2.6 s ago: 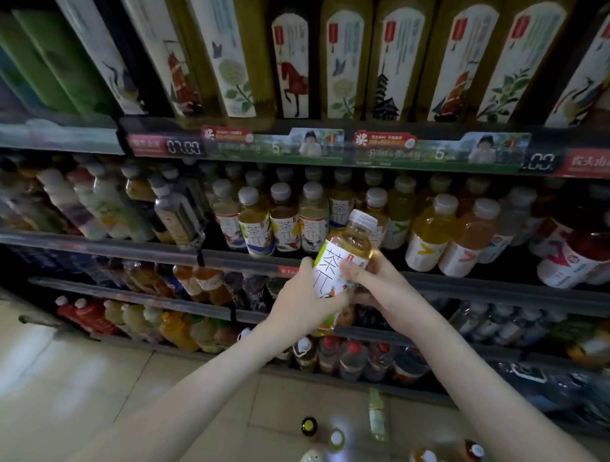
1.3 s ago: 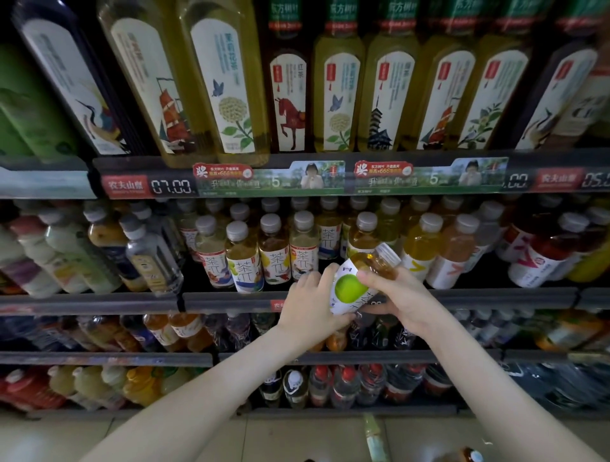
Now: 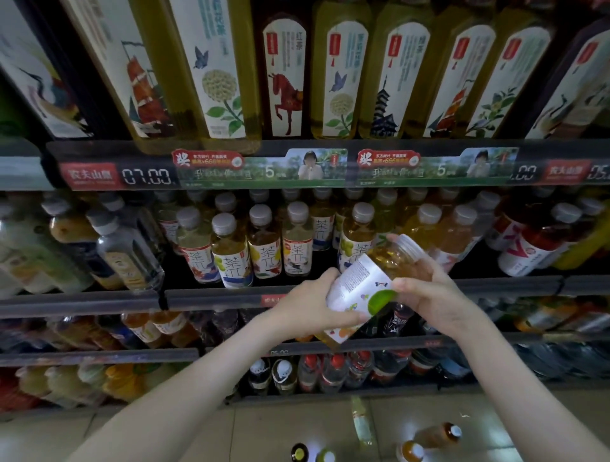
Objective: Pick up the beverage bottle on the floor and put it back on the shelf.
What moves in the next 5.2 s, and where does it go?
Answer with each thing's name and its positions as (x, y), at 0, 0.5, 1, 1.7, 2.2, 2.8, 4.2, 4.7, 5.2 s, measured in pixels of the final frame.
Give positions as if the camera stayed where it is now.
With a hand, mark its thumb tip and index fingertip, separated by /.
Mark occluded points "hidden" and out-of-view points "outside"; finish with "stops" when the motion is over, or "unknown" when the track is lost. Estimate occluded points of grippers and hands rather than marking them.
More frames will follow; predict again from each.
tea bottle with white label and green fruit: (367, 289) (348, 278) (356, 259) (328, 257) (329, 253) (324, 255) (329, 240) stops
left hand: (367, 313)/(348, 290) (336, 298)/(315, 265) (285, 268)/(294, 237) (280, 247)/(295, 219) (288, 246)/(298, 212) (288, 251)/(296, 216) (342, 262)/(363, 225) (380, 365)/(378, 335) (354, 461)/(341, 435)
right hand: (394, 287)/(382, 245) (365, 260)/(366, 252) (372, 238)/(389, 236) (331, 237)/(344, 213) (324, 233)/(348, 215) (329, 252)/(325, 208) (379, 244)/(382, 210) (434, 366)/(421, 336) (398, 456)/(386, 427)

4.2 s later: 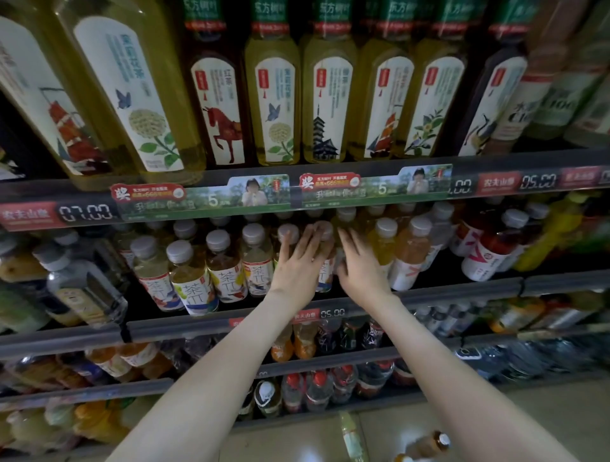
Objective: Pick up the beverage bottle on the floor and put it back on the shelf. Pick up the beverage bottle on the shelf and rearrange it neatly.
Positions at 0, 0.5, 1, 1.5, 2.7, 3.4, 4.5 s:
pale green C100 juice bottle: (352, 438) (352, 438) (352, 438) (346, 433) (448, 284) (565, 103) outside
left hand: (306, 281)/(324, 242) (352, 383)/(349, 351) outside/(326, 457) outside (436, 293)/(429, 287) (362, 153)/(351, 120) outside
right hand: (340, 260)/(341, 226) (406, 378)/(393, 349) outside/(372, 444) (345, 458)/(342, 427) (458, 320)/(437, 273) (533, 135)/(523, 94) outside

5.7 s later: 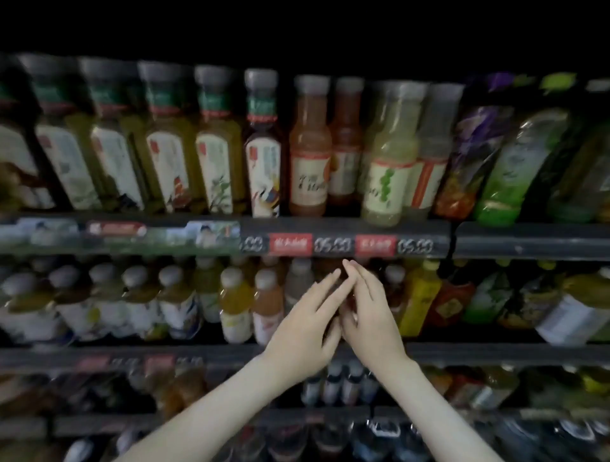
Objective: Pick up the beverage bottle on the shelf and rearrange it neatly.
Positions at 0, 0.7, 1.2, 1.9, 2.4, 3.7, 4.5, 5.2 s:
orange vitamin drink bottle with white label: outside outside outside (214, 377) (201, 284) (302, 329) (245, 334) (300, 345)
left hand: (341, 317)/(353, 275) outside outside (222, 391)/(205, 346) (173, 318)/(177, 260) (236, 304)/(226, 272) (177, 296)/(177, 268) (235, 304)/(238, 281)
right hand: (343, 297)/(347, 261) outside outside (188, 398)/(201, 355) (149, 295)/(182, 262) (280, 328)/(304, 306) (216, 335)/(245, 306) (271, 340)/(304, 321)

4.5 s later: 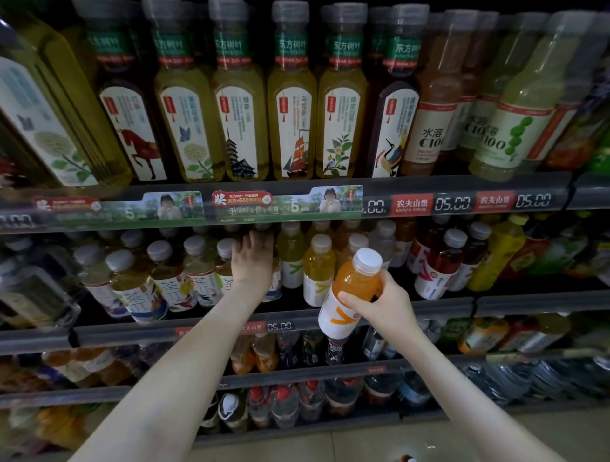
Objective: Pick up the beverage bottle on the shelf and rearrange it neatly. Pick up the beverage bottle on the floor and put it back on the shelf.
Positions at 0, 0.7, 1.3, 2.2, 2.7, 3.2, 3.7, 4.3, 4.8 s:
orange vitamin drink bottle with white label: (349, 293) (398, 301) (431, 275) (406, 265) (407, 257) stops
amber tea bottle with white cap: outside outside outside outside outside outside outside (459, 388) (583, 309)
left hand: (268, 262)/(263, 235) (332, 266)/(331, 244) (354, 271)/(362, 232) (356, 306)/(347, 249) (354, 306)/(363, 263) (373, 453)/(375, 430) outside (459, 416)/(426, 379) (601, 339)/(560, 285)
right hand: (339, 296)/(359, 267) (388, 297)/(410, 278) (420, 273)/(450, 261) (421, 281)/(412, 238) (422, 288)/(416, 249) outside outside (465, 399)/(464, 365) (552, 323)/(574, 285)

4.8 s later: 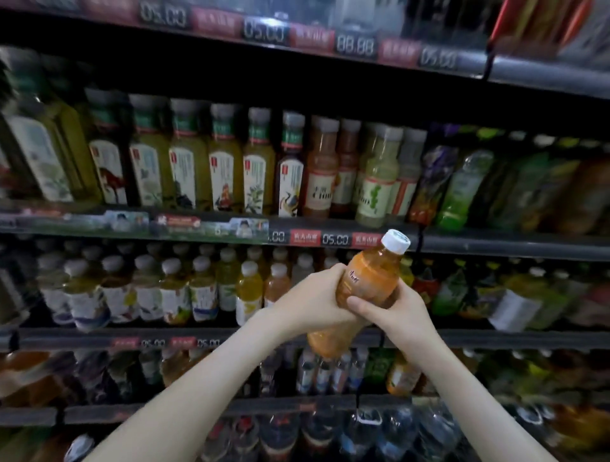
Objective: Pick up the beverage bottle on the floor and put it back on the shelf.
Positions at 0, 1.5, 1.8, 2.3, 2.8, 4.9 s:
amber tea bottle with white cap: (360, 293) (573, 235) outside outside (594, 186) hidden
left hand: (370, 314)/(361, 284) (524, 208)/(506, 181) (581, 213)/(583, 191) (605, 207)/(571, 178) (598, 206)/(578, 177) outside
right hand: (348, 304)/(361, 281) (583, 224)/(587, 218) outside outside (600, 212)/outside outside

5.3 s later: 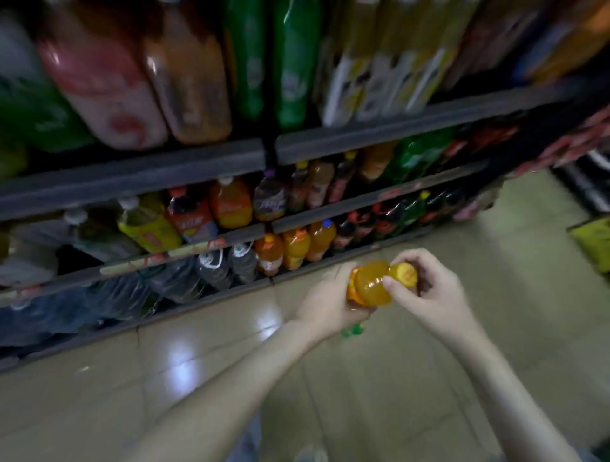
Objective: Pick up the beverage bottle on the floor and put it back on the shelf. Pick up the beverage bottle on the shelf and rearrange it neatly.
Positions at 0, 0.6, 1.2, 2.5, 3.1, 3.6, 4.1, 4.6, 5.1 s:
orange juice bottle with yellow cap: (376, 284) outside outside (514, 41) (487, 35) stops
green soda bottle with yellow cap: (354, 331) (354, 331) (354, 331) (354, 331) (354, 331) (354, 331) (354, 331) (354, 328) (415, 246)
left hand: (373, 311)/(361, 268) outside outside (462, 71)/(471, 11) (435, 74)/(452, 24) (441, 116)/(452, 68) (358, 293)/(353, 273) (341, 353)/(336, 343) (426, 271)/(399, 239)
right hand: (382, 285)/(392, 268) outside outside (525, 31)/(530, 23) (483, 62)/outside (481, 80)/(517, 27) (409, 315)/(394, 290) (360, 326)/(355, 320) (459, 238)/(465, 223)

